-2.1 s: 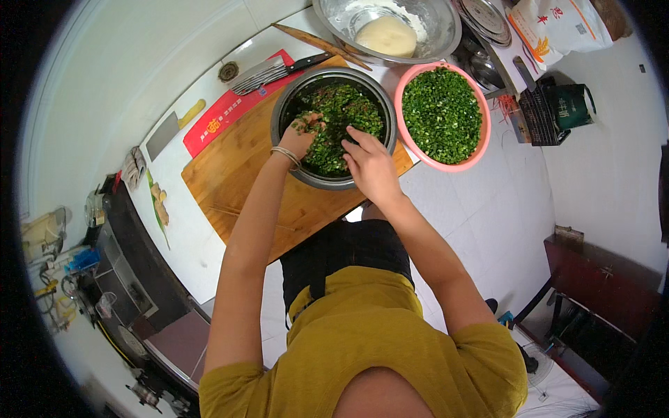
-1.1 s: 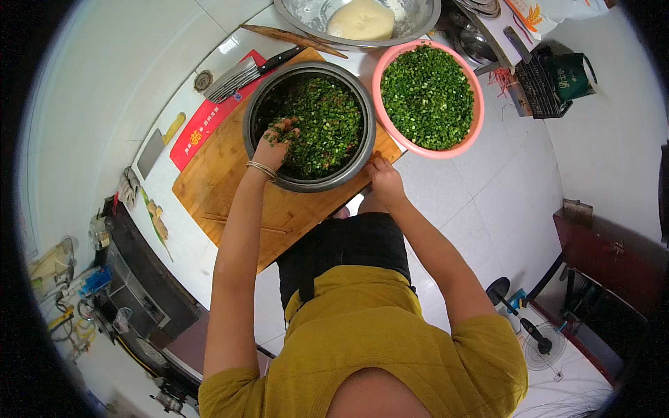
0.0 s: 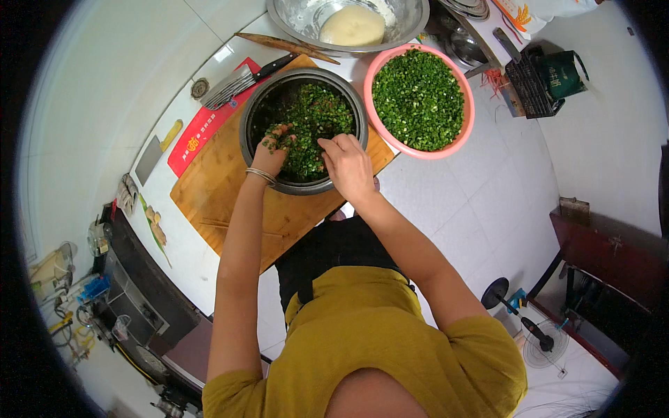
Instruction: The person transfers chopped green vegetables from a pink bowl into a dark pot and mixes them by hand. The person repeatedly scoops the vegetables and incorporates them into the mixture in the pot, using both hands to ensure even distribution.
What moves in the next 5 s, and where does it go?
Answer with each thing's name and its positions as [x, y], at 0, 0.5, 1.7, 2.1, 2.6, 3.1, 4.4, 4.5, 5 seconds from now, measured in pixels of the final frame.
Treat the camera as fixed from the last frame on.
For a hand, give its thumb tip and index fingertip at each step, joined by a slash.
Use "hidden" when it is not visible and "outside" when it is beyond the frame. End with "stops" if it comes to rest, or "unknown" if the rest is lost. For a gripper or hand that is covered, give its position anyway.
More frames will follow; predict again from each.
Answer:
chopped greens and meat mixture: [310, 127] [311, 131] [309, 123] [311, 124] [311, 127] [319, 134] [326, 130] [326, 128] [326, 140]
left hand: [291, 139]/[290, 129] [293, 142]/[291, 131] [339, 151]/[323, 139] [338, 140]/[325, 132] [307, 132]/[292, 138] [289, 108]/[293, 121] [302, 96]/[300, 108] [310, 92]/[304, 103] [330, 159]/[323, 152]
right hand: [331, 156]/[325, 143] [391, 163]/[391, 158] [357, 104]/[360, 98] [358, 96]/[362, 100] [354, 96]/[359, 100] [355, 97]/[358, 101] [355, 94]/[357, 100] [357, 93]/[358, 99] [361, 103]/[362, 111]

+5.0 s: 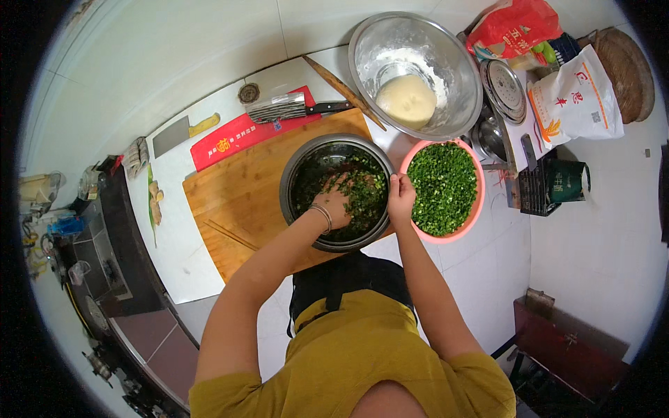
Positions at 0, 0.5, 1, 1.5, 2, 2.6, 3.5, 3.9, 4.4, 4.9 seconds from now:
chopped greens and meat mixture: [350, 193] [347, 189] [342, 182] [342, 186] [337, 181] [335, 195] stops
handful of chopped greens: hidden hidden hidden hidden hidden hidden [437, 192] [454, 198] [453, 201] [341, 192]
left hand: [350, 213]/[344, 203] [339, 212]/[337, 195] [361, 200]/[348, 188] [331, 208]/[320, 199] [364, 213]/[361, 197] [399, 188]/[411, 174] [436, 180]/[432, 172] [452, 185]/[454, 177] [452, 186]/[455, 176] [328, 174]/[330, 166]
right hand: [395, 176]/[392, 182] [392, 171]/[391, 178] [392, 171]/[391, 177] [392, 169]/[391, 174] [391, 170]/[390, 176] [466, 202]/[462, 199] [451, 188]/[445, 180] [468, 191]/[462, 183] [471, 191]/[464, 182] [357, 170]/[353, 162]

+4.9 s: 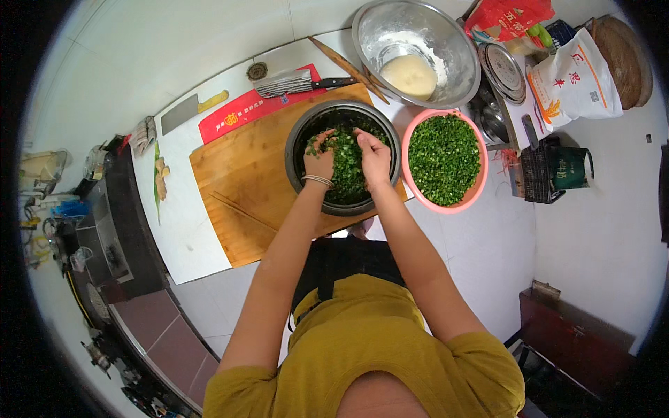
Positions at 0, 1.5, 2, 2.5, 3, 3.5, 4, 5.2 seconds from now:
handful of chopped greens: hidden [435, 180] [434, 178] [442, 175] [458, 174] [460, 166] [347, 154] hidden
left hand: [334, 139]/[335, 132] [420, 162]/[420, 150] [425, 159]/[420, 152] [440, 159]/[438, 157] [452, 157]/[451, 151] [454, 146]/[454, 138] [336, 136]/[336, 128] [345, 147]/[348, 139]
right hand: [362, 134]/[358, 129] [453, 174]/[458, 171] [448, 170]/[444, 166] [452, 166]/[446, 163] [468, 165]/[463, 160] [473, 151]/[466, 144] [365, 132]/[358, 128] [404, 127]/[365, 128]

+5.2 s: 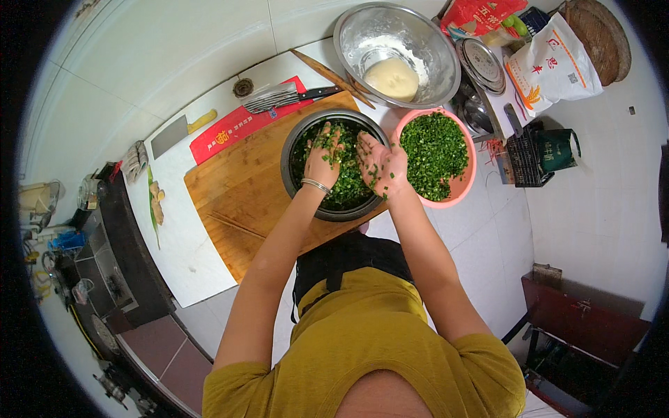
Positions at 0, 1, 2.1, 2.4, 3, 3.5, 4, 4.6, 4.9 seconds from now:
left hand: [337, 155]/[339, 147] [336, 175]/[330, 167] [328, 157]/[308, 150] [331, 151]/[308, 146] [332, 144]/[327, 154] [331, 162]/[329, 159] [337, 204]/[328, 199] [334, 153]/[324, 164] [330, 152]/[320, 163]
right hand: [393, 131]/[355, 135] [375, 138]/[364, 140] [380, 138]/[367, 140] [360, 148]/[369, 141] [347, 140]/[363, 141] [352, 157]/[356, 150] [340, 168]/[342, 159] [360, 144]/[361, 149] [353, 149]/[353, 154]

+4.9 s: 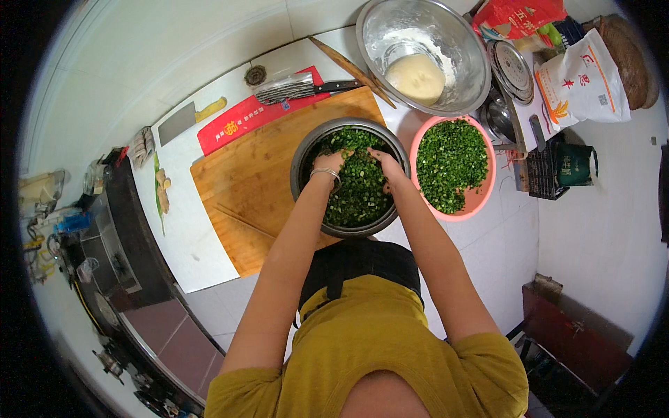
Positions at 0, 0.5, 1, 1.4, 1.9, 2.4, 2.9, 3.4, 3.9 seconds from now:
left hand: [346, 149]/[334, 159] [336, 144]/[347, 149] [330, 151]/[340, 152] [340, 169]/[344, 159] [327, 139]/[344, 146] [327, 139]/[346, 149] [324, 174]/[329, 157] [325, 151]/[328, 146] [346, 165]/[347, 159]
right hand: [370, 150]/[369, 153] [351, 173]/[356, 155] [333, 185]/[338, 168] [368, 153]/[377, 150] [352, 168]/[354, 156] [333, 215]/[333, 195] [362, 161]/[367, 148] [344, 185]/[343, 172] [354, 198]/[364, 183]

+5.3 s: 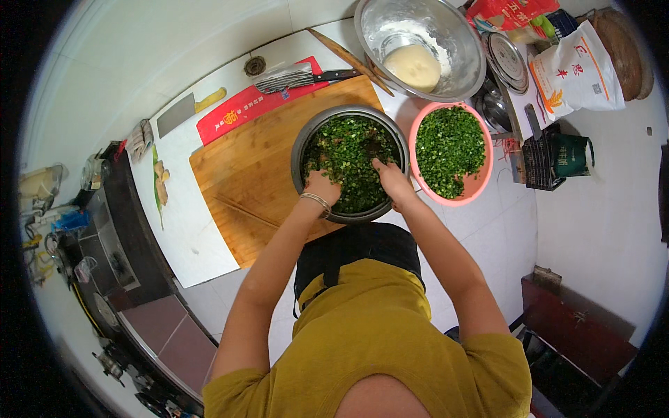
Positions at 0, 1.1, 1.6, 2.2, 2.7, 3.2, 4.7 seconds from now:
left hand: [333, 186]/[327, 184] [340, 140]/[351, 139] [328, 165]/[338, 162] [335, 150]/[347, 150] [349, 129]/[362, 134] [327, 156]/[337, 166] [344, 164]/[345, 157]
right hand: [375, 160]/[381, 165] [373, 122]/[343, 130] [385, 159]/[365, 163] [385, 154]/[366, 145] [403, 143]/[384, 143] [363, 160]/[376, 138] [366, 173]/[370, 159]

